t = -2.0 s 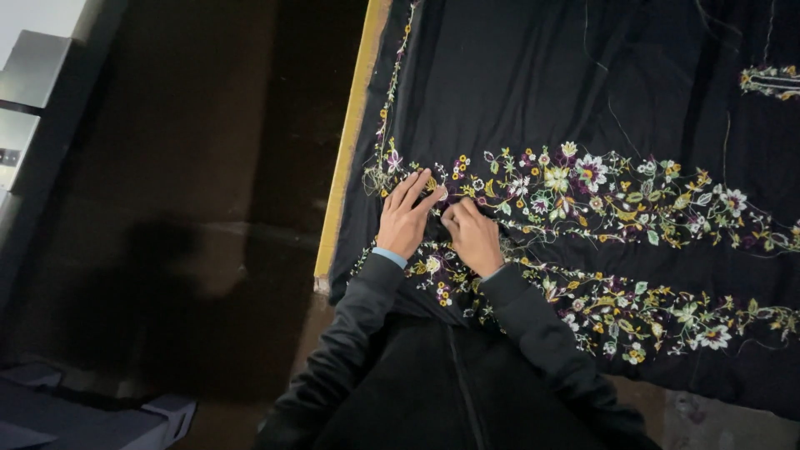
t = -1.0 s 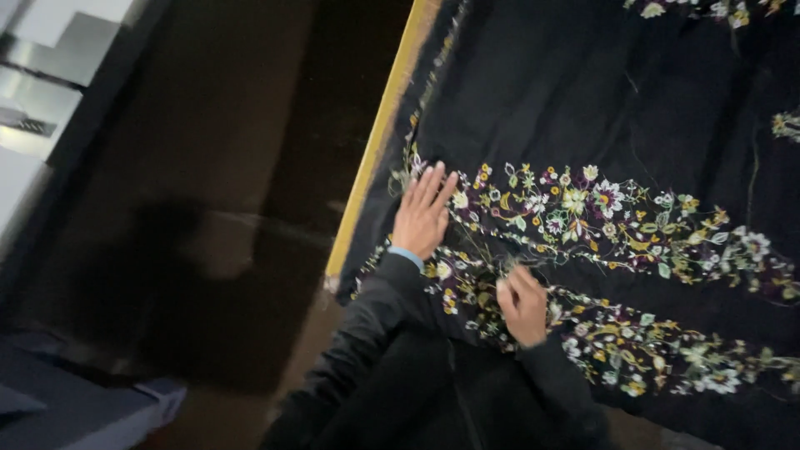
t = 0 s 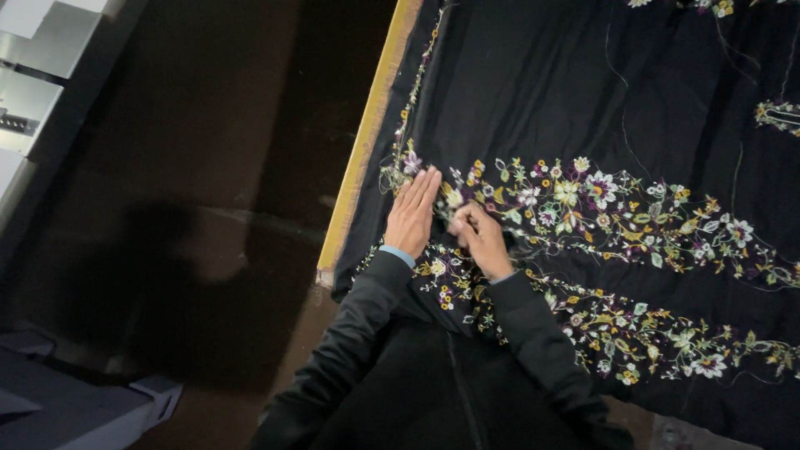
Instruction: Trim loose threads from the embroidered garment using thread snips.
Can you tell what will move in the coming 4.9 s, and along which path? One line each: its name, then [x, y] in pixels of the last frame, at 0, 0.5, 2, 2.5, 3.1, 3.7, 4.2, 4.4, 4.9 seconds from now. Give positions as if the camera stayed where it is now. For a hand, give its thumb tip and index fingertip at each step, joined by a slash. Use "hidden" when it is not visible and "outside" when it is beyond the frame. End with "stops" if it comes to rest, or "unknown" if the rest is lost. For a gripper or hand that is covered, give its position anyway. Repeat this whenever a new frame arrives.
left hand: [427, 199]/[437, 171] [421, 196]/[430, 169] [431, 202]/[441, 181] [432, 203]/[443, 182] [439, 207]/[453, 186] [425, 199]/[438, 174] [426, 202]/[438, 177] [425, 200]/[437, 175] [407, 197]/[406, 167]
right hand: [458, 220]/[455, 222] [493, 308]/[485, 311] [495, 220]/[501, 212] [493, 230]/[496, 234] [497, 238]/[490, 246] [463, 221]/[464, 219] [471, 215]/[472, 223] [489, 251]/[491, 260] [431, 216]/[441, 208]

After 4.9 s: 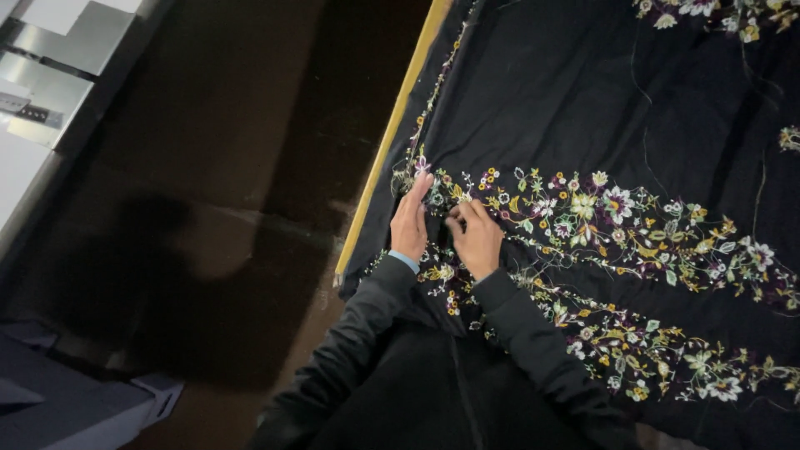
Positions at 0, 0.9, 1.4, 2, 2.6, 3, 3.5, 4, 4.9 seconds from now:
right hand: [443, 221]/[454, 213] [457, 230]/[448, 229] [464, 213]/[464, 198] [436, 215]/[448, 219] [505, 213]/[508, 213] [436, 195]/[450, 178] [436, 192]/[438, 190] [437, 193]/[439, 196] [456, 213]/[469, 223]

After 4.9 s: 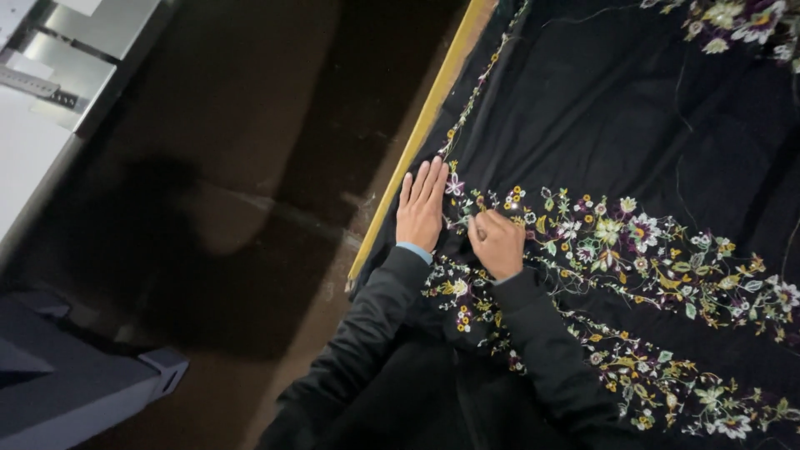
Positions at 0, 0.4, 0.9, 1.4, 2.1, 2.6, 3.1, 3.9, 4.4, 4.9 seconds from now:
left hand: [437, 195]/[445, 166] [426, 195]/[437, 166] [447, 215]/[433, 177] [448, 217]/[434, 177] [449, 212]/[433, 174] [447, 212]/[422, 173] [447, 213]/[427, 174] [448, 214]/[430, 175] [445, 213]/[422, 175] [453, 216]/[452, 187]
right hand: [473, 221]/[485, 233] [490, 213]/[500, 223] [449, 206]/[458, 198] [450, 195]/[457, 198] [472, 218]/[477, 231] [463, 184]/[467, 187] [450, 190]/[458, 189] [461, 176]/[461, 180] [514, 210]/[512, 207] [467, 205]/[469, 204]

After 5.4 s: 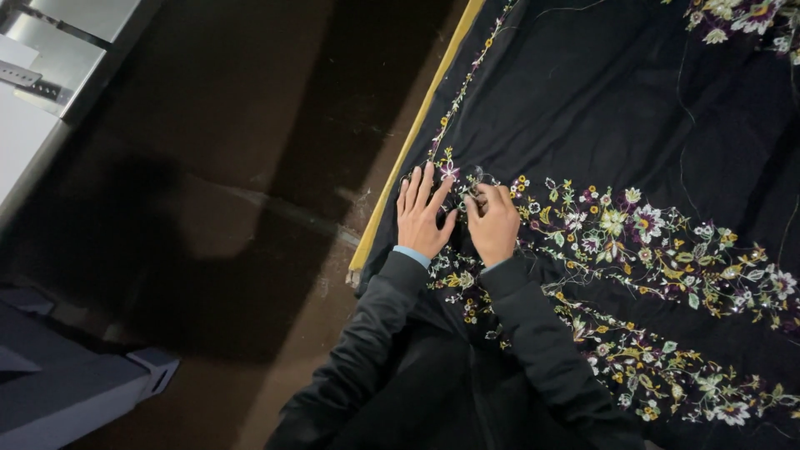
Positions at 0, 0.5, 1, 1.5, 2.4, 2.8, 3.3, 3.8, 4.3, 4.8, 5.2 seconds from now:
left hand: [456, 208]/[453, 177] [458, 210]/[454, 179] [456, 209]/[453, 175] [461, 219]/[462, 187] [457, 220]/[461, 186] [457, 222]/[462, 187] [454, 225]/[458, 184] [454, 224]/[445, 178] [437, 212]/[408, 173] [437, 211]/[416, 171] [421, 198]/[412, 170]
right hand: [471, 198]/[477, 189] [476, 197]/[476, 200] [516, 218]/[513, 213] [468, 206]/[468, 199] [462, 211]/[463, 210] [467, 220]/[469, 219] [455, 217]/[464, 208] [473, 199]/[475, 199] [448, 204]/[449, 206] [498, 237]/[493, 238] [468, 224]/[476, 212]

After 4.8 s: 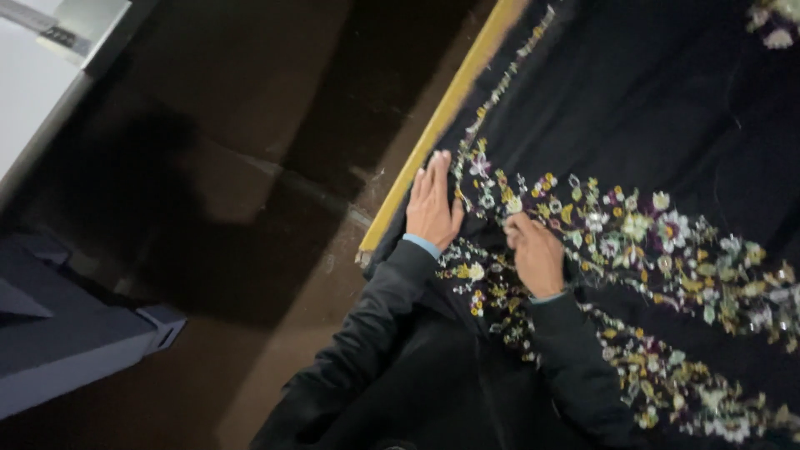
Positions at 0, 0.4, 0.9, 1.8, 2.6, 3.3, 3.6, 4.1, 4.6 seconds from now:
left hand: [456, 199]/[439, 156] [441, 184]/[436, 155] [439, 183]/[447, 167] [443, 184]/[443, 153] [436, 174]/[428, 146] [424, 175]/[407, 145] [418, 177]/[415, 161] [428, 170]/[429, 173] [474, 168]/[480, 164]
right hand: [516, 231]/[511, 231] [487, 215]/[496, 203] [458, 192]/[464, 195] [468, 216]/[458, 225] [476, 183]/[468, 175] [493, 116]/[491, 122] [424, 127]/[424, 124] [460, 188]/[472, 185] [479, 183]/[476, 171]

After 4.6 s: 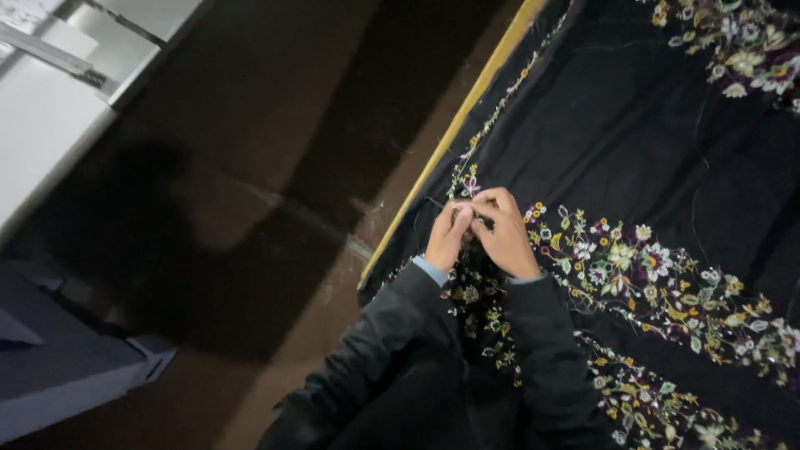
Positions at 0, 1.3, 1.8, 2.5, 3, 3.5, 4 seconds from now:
black floral embroidered garment: [655, 261] [683, 270] [685, 277] [684, 274] [684, 274] [692, 277] [689, 284]
left hand: [469, 206]/[475, 203] [506, 182]/[505, 189] [503, 201]/[496, 199] [498, 157]/[487, 160] [461, 182]/[459, 184] [498, 195]/[492, 196] [466, 159]/[473, 147]
right hand: [473, 220]/[470, 209] [524, 222]/[539, 196] [490, 235]/[515, 206] [502, 240]/[521, 211] [503, 246]/[524, 217] [497, 250]/[521, 221] [494, 256]/[515, 226]

